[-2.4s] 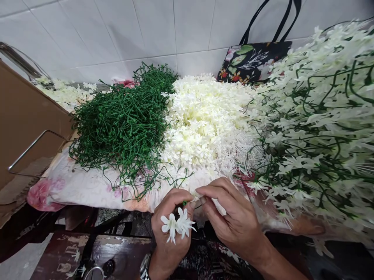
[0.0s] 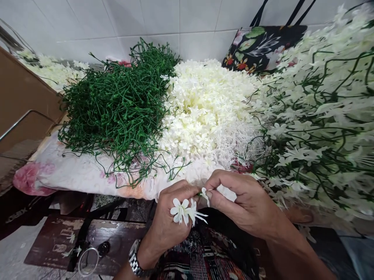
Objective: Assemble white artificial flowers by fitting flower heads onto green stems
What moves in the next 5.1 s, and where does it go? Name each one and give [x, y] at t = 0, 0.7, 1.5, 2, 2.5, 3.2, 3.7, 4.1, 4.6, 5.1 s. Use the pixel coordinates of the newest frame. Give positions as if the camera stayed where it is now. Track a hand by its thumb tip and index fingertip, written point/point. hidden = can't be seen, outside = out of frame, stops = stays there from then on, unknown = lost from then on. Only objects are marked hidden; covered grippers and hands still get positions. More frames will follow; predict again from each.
green stem with white flowers: [186, 210] [188, 204] [193, 205] [179, 197] [181, 199] [185, 202] [189, 202] [186, 198] [173, 202] [190, 206]
white flower head: [205, 194] [201, 191] [199, 190] [193, 187] [195, 187] [196, 186] [194, 184] [192, 183] [189, 187] [198, 183]
left hand: [194, 197]/[199, 213] [190, 197]/[190, 210] [191, 198]/[188, 209] [188, 191]/[187, 204] [187, 193]/[187, 205] [186, 196]/[185, 205] [186, 197]/[184, 205] [186, 196]/[182, 203] [184, 191]/[182, 208] [190, 189]/[197, 194]
right hand: [209, 189]/[209, 199] [205, 187]/[205, 196] [202, 187]/[205, 195] [200, 187]/[197, 184] [205, 187]/[200, 187] [204, 184]/[200, 192] [202, 184]/[196, 191] [200, 184]/[194, 190] [203, 191]/[196, 183] [207, 181]/[201, 188]

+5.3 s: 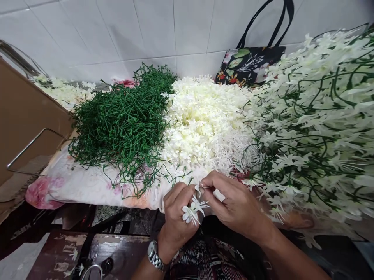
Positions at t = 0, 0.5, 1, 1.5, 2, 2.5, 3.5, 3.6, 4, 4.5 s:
green stem with white flowers: [193, 210] [191, 206] [160, 213] [173, 217] [154, 204] [177, 213] [175, 204] [175, 202] [174, 202] [168, 202]
white flower head: [198, 190] [193, 185] [171, 201] [179, 196] [160, 187] [185, 186] [178, 177] [177, 176] [176, 176] [170, 176]
left hand: [193, 194]/[199, 205] [189, 195]/[191, 207] [182, 199]/[172, 214] [195, 212]/[189, 215] [174, 192]/[171, 197] [194, 199]/[194, 198] unknown
right hand: [206, 186]/[202, 194] [200, 185]/[198, 192] [207, 194]/[203, 196] [199, 211]/[187, 213] [188, 182]/[186, 188] [198, 193]/[197, 201] [226, 170]/[227, 181] [228, 171]/[226, 183] [228, 174]/[226, 184] [208, 181]/[209, 189]

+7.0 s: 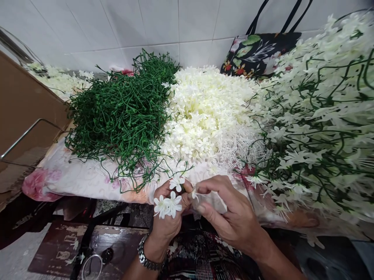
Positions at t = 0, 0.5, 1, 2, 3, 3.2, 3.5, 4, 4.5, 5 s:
green stem with white flowers: [169, 203] [171, 207] [184, 215] [177, 219] [195, 227] [195, 226] [196, 224] [199, 221] [192, 221] [196, 223]
white flower head: [177, 181] [187, 186] [201, 190] [195, 212] [205, 226] [204, 226] [204, 225] [205, 222] [204, 225] [207, 222]
white flower head: [195, 194] [202, 194] [204, 200] [229, 238] [204, 198] [202, 198] [202, 196] [200, 195] [201, 195] [204, 197]
left hand: [197, 194]/[190, 195] [191, 190]/[189, 204] [197, 196]/[202, 203] [195, 194]/[200, 202] [200, 200]/[199, 217] [200, 199]/[198, 215] [199, 197]/[199, 213] [199, 199]/[194, 215] [197, 196]/[196, 212] [199, 197]/[205, 206]
right hand: [200, 199]/[197, 189] [208, 194]/[205, 199] [211, 198]/[208, 206] [232, 235]/[233, 245] [209, 197]/[210, 207] [207, 196]/[209, 205] [204, 193]/[207, 203] [203, 192]/[205, 202] [204, 201]/[203, 196] [211, 197]/[205, 202]

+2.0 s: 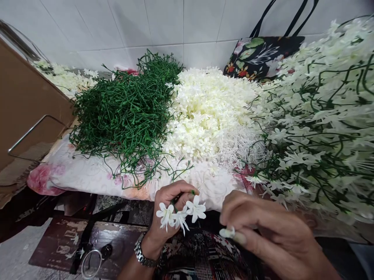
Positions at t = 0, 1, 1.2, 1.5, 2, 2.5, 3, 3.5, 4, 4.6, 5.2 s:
green stem with white flowers: [178, 214] [195, 223] [195, 222] [196, 220] [199, 218] [192, 217] [196, 219] [201, 217] [202, 215] [194, 218] [195, 219]
white flower head: [196, 208] [205, 222] [203, 222] [204, 221] [205, 219] [204, 221] [206, 219] [207, 217] [207, 216] [216, 223] [217, 216]
white flower head: [227, 233] [204, 196] [202, 195] [202, 194] [200, 192] [201, 193] [204, 195] [203, 193] [202, 193] [208, 201] [206, 192]
left hand: [195, 191]/[200, 199] [200, 198]/[199, 214] [200, 197]/[198, 212] [199, 194]/[199, 210] [199, 197]/[194, 211] [197, 193]/[196, 209] [199, 194]/[205, 204] [196, 195]/[199, 209] [198, 191]/[198, 208] [200, 199]/[205, 212] [200, 193]/[205, 201]
right hand: [231, 229]/[232, 239] [209, 194]/[209, 204] [207, 193]/[209, 202] [204, 191]/[207, 200] [203, 190]/[205, 200] [204, 198]/[204, 193] [212, 195]/[205, 199] [209, 193]/[205, 199] [208, 192]/[205, 200] [216, 201]/[210, 200] [212, 191]/[210, 198]

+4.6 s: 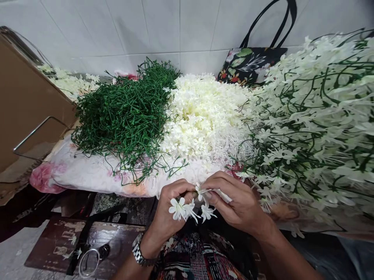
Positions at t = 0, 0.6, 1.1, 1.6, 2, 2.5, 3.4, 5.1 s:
green stem with white flowers: [187, 208] [188, 210] [193, 208] [194, 208] [194, 208] [197, 208] [193, 204] hidden
white flower head: [207, 212] [208, 206] [207, 204] [209, 204] [208, 204] [205, 204] [205, 205] hidden
white flower head: [200, 192] [198, 185] [198, 183] [199, 184] [201, 184] [200, 184] [199, 183] hidden
left hand: [193, 191]/[198, 203] [194, 186]/[198, 194] [195, 184]/[200, 194] [196, 186]/[202, 194] [195, 186]/[201, 195] [196, 186]/[200, 198] [194, 188]/[195, 198] [175, 176]/[183, 172]
right hand: [207, 192]/[201, 191] [204, 184]/[202, 190] stops

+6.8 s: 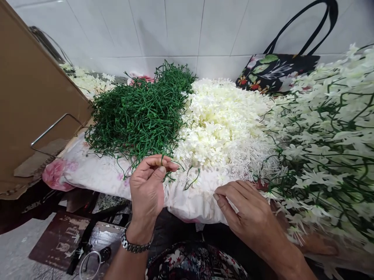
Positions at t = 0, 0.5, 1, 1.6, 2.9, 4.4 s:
bare green stem: [168, 165] [170, 170] [161, 176] [158, 179] [138, 184] [201, 208]
left hand: [168, 166]/[165, 165] [173, 172]/[171, 173] [158, 175]/[154, 174] [160, 181]/[158, 181] [136, 171]/[129, 174] [204, 209]/[199, 216]
right hand: [219, 194]/[216, 202] [218, 190]/[216, 200] [215, 191]/[213, 196] [176, 183]/[171, 185] [184, 170]/[179, 174] [213, 215]/[206, 204]

